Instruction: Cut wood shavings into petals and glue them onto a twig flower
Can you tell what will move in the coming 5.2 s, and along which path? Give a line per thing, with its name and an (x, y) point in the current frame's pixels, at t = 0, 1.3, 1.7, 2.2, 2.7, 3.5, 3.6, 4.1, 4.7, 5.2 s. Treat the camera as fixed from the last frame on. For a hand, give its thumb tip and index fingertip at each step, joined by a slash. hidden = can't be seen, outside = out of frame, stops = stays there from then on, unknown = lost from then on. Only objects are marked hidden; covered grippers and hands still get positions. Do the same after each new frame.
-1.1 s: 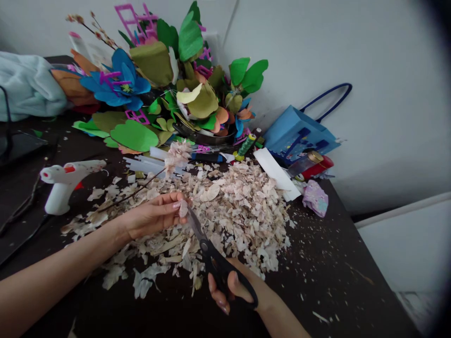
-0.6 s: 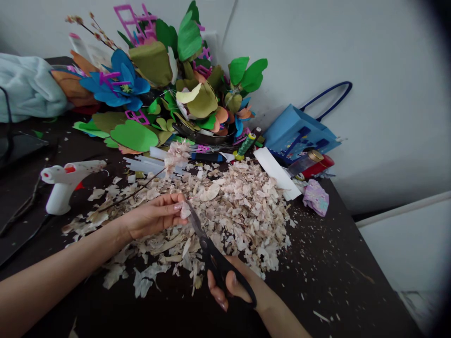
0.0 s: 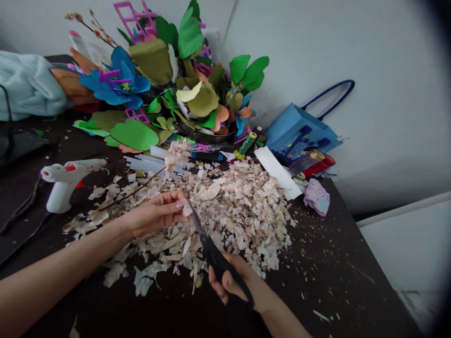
right hand: (223, 278)/(213, 281) (221, 278)/(215, 282) (220, 277)/(219, 283) (217, 280)/(216, 285) (214, 282)/(217, 287) (220, 285)/(217, 285) (220, 285)/(216, 285) (220, 286)/(215, 286) (215, 282)/(217, 284) (209, 284)/(219, 280)

